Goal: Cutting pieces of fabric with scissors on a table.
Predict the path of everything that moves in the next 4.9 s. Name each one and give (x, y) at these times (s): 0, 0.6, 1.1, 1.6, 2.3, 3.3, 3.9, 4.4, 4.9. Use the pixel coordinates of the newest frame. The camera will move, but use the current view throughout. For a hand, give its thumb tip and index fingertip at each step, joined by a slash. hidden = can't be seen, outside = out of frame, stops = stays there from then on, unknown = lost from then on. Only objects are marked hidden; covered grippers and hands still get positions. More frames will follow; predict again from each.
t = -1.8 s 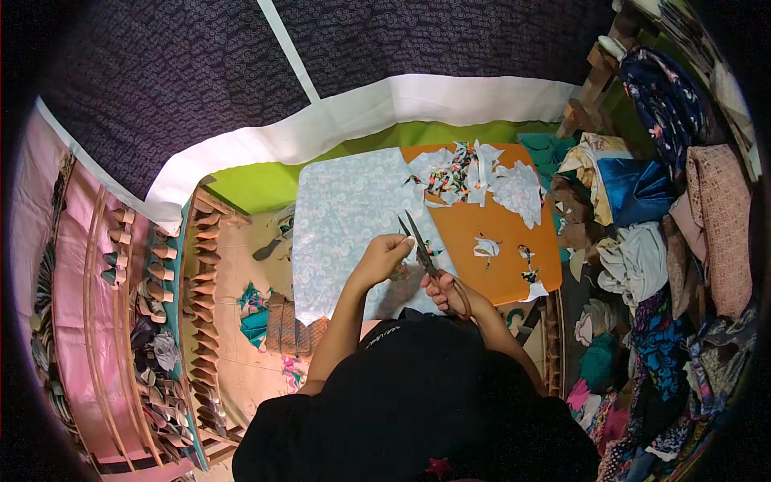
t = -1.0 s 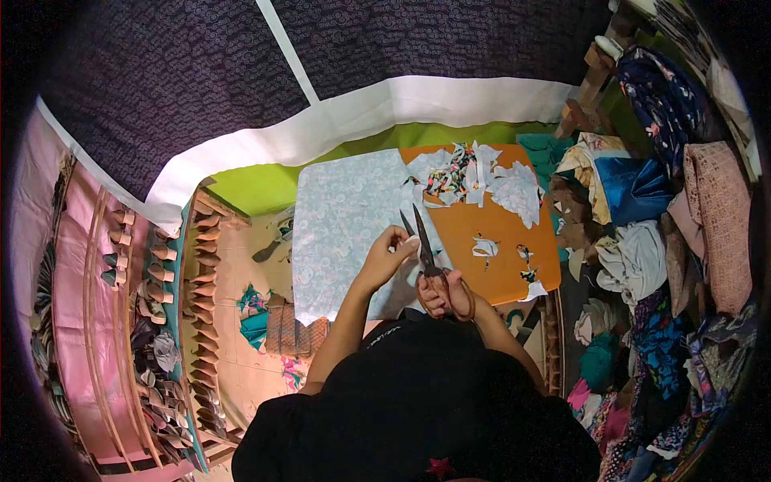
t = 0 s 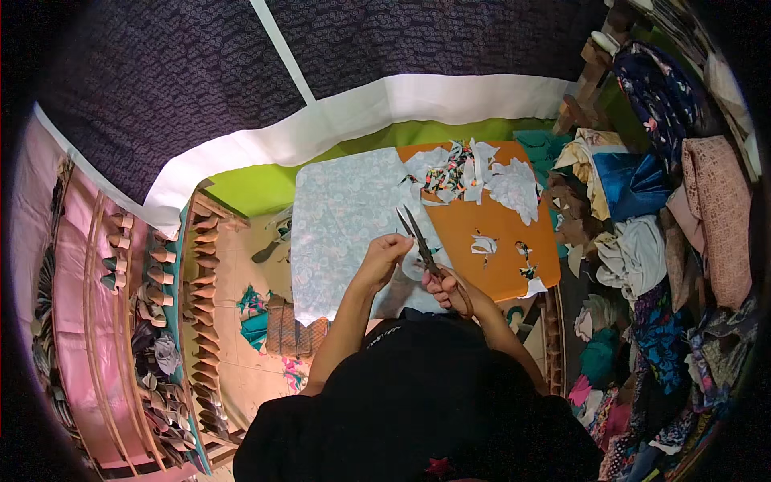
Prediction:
large metal scissors: (428, 258) (425, 259) (424, 259) (428, 258) (428, 259) (461, 238) (458, 248) (438, 265) (410, 243)
small pale fabric piece: (411, 257) (408, 257) (411, 255) (415, 254) (414, 256) (402, 240) (393, 275) (395, 284) (360, 258)
dark floral fabric scraps: (434, 249) (434, 249) (434, 249) (434, 249) (434, 249) (434, 249) (434, 249) (434, 249) (386, 245)
left hand: (410, 240)/(409, 248) (409, 239)/(420, 241) (407, 233)/(417, 227) (414, 236)/(422, 239) (416, 242)/(419, 249) (382, 219)/(387, 219) (386, 273)/(374, 267) (395, 270)/(389, 281) (355, 252)/(358, 254)
right hand: (436, 278)/(428, 284) (458, 272)/(420, 292) (455, 267)/(419, 291) (461, 268)/(421, 288) (457, 273)/(426, 289) (454, 248)/(459, 258) (453, 256)/(459, 265) (436, 276)/(450, 284) (419, 239)/(397, 256)

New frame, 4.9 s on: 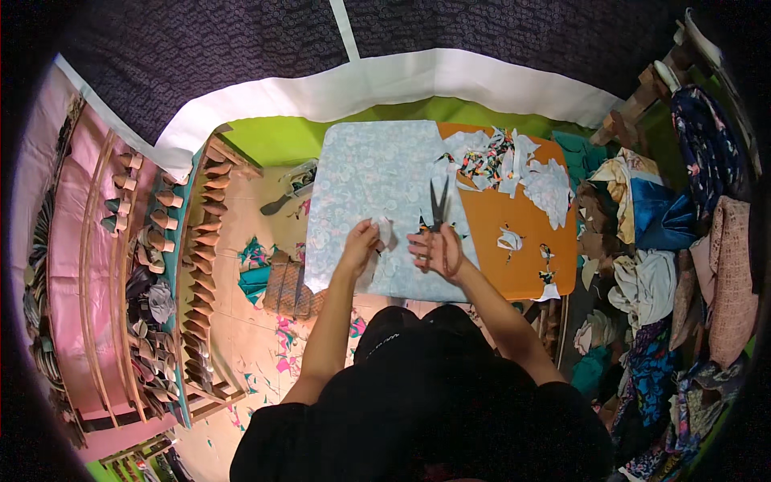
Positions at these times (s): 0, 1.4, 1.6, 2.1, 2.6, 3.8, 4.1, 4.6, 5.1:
large metal scissors: (437, 224) (421, 271) (417, 267) (425, 251) (434, 239) (439, 231) (443, 227) (463, 228) (446, 240)
small pale fabric piece: (383, 231) (399, 205) (398, 204) (399, 193) (406, 188) (407, 183) (397, 184) (390, 190) (389, 204)
dark floral fabric scraps: (425, 228) (478, 238) stops
left hand: (379, 224)/(381, 227) (399, 218)/(385, 200) (401, 220)/(384, 201) (414, 219)/(385, 190) (420, 213)/(391, 186) (424, 209)/(395, 180) (414, 207)/(383, 177) (409, 220)/(373, 183) (379, 207)/(372, 195)
right hand: (447, 222)/(421, 235) (415, 285)/(415, 283) (410, 281)/(411, 277) (419, 266)/(418, 268) (430, 254)/(426, 260) (448, 249)/(436, 252) (454, 245)/(437, 247) (447, 257)/(477, 231) (439, 268)/(463, 240)

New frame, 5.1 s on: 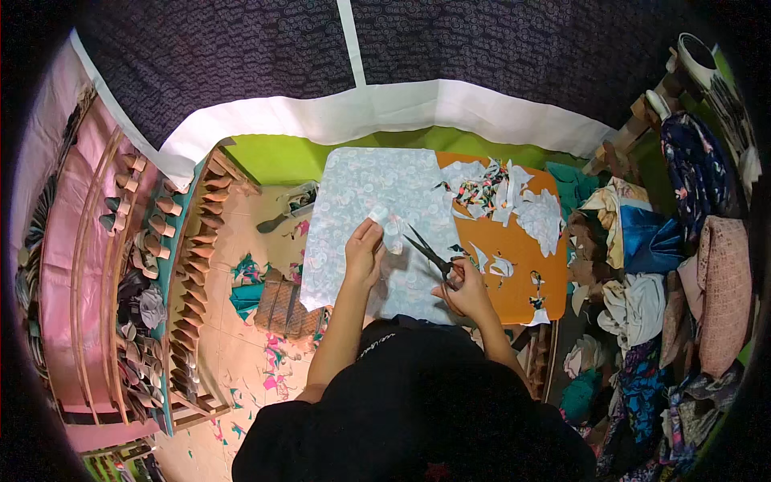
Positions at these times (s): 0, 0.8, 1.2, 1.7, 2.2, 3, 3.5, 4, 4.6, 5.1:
large metal scissors: (442, 265) (406, 280) (402, 275) (405, 275) (406, 274) (418, 272) (424, 266) (431, 261) stops
small pale fabric piece: (389, 228) (368, 227) (370, 226) (372, 230) (374, 232) (384, 220) (393, 216) (398, 210) stops
left hand: (380, 230)/(374, 218) (378, 242)/(350, 220) (384, 249)/(351, 221) (388, 254)/(349, 223) (390, 255)/(352, 221) (401, 249)/(366, 211) (410, 248)/(374, 208) (417, 246)/(379, 204) stops
right hand: (434, 291)/(458, 265) (401, 297)/(405, 296) (404, 286)/(399, 296) (409, 288)/(400, 300) (412, 291)/(403, 301) (427, 287)/(418, 299) (428, 280)/(425, 292) (442, 274)/(432, 287) (444, 266)/(433, 282) (441, 262)/(434, 282)

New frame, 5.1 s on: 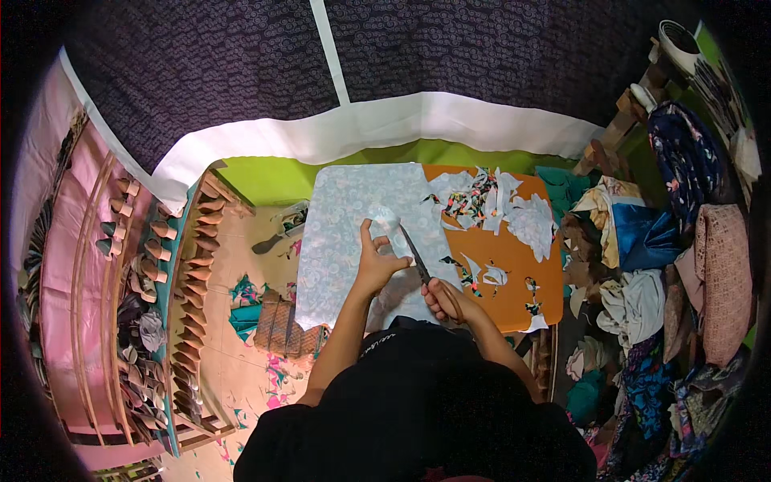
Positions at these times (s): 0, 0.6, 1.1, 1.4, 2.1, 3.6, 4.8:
large metal scissors: (423, 270) (422, 269) (423, 272) (418, 276) (410, 286) (426, 279) (421, 273)
small pale fabric piece: (390, 228) (396, 239) (387, 232) (379, 232) (377, 244) (403, 247) (396, 240)
left hand: (408, 262)/(370, 222) (402, 248)/(379, 225) (399, 248)/(371, 223) (392, 248)/(363, 224) (386, 257)/(357, 234) (409, 255)/(412, 255) (401, 242)/(408, 242)
right hand: (431, 277)/(425, 296) (430, 277)/(423, 291) (435, 281)/(423, 297) (429, 288)/(418, 301) (421, 296)/(411, 312) (441, 296)/(420, 303) (432, 288)/(419, 301)

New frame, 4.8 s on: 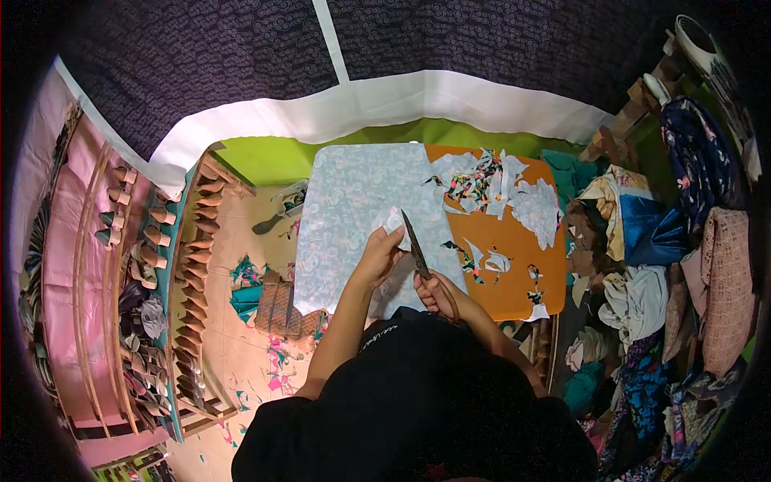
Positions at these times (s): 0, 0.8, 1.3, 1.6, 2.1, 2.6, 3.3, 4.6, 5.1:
left hand: (401, 227)/(407, 227) (402, 230)/(407, 220) (407, 236)/(410, 232) (406, 239)/(408, 234) (411, 243)/(411, 237) (413, 247)/(414, 236) (406, 237)/(397, 236) (411, 239)/(406, 243) (413, 242)/(410, 244)

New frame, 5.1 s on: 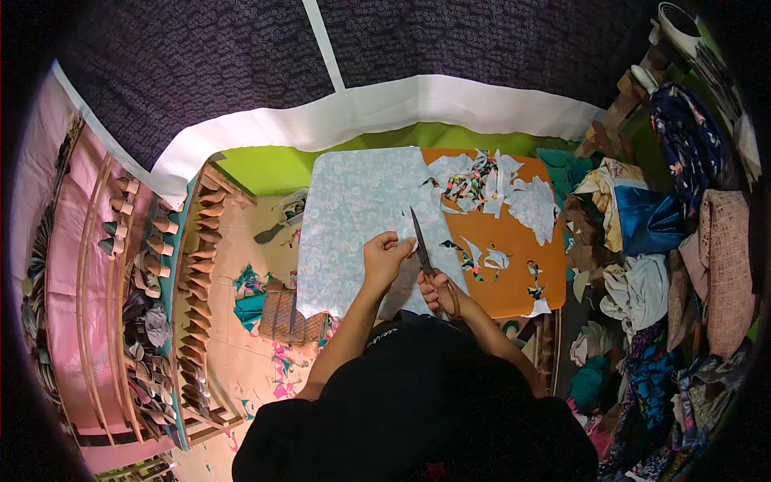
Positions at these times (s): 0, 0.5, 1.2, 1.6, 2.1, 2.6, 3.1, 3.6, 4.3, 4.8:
large metal scissors: (424, 258) (424, 258) (423, 257) (424, 258) (426, 258) (427, 257) (428, 261) (437, 261) (510, 262) (542, 246)
small pale fabric piece: (406, 231) (406, 231) (406, 232) (406, 233) (408, 238) (408, 238) (407, 248) (410, 255) (470, 245) (529, 234)
left hand: (412, 241)/(408, 243) (409, 237)/(406, 242) (410, 238)/(406, 244) (411, 240)/(407, 245) (413, 244)/(409, 248) (414, 246)/(409, 250) (410, 254)/(396, 262) (410, 264)/(403, 265) (471, 269)/(453, 227) (522, 243)/(519, 219)
right hand: (444, 273)/(419, 282) (447, 273)/(417, 281) (427, 271)/(420, 282) (427, 275)/(422, 281) (435, 269)/(425, 281) (439, 266)/(428, 280) (439, 268)/(430, 284) (437, 266)/(440, 286) (490, 271)/(498, 268) (527, 253)/(538, 248)

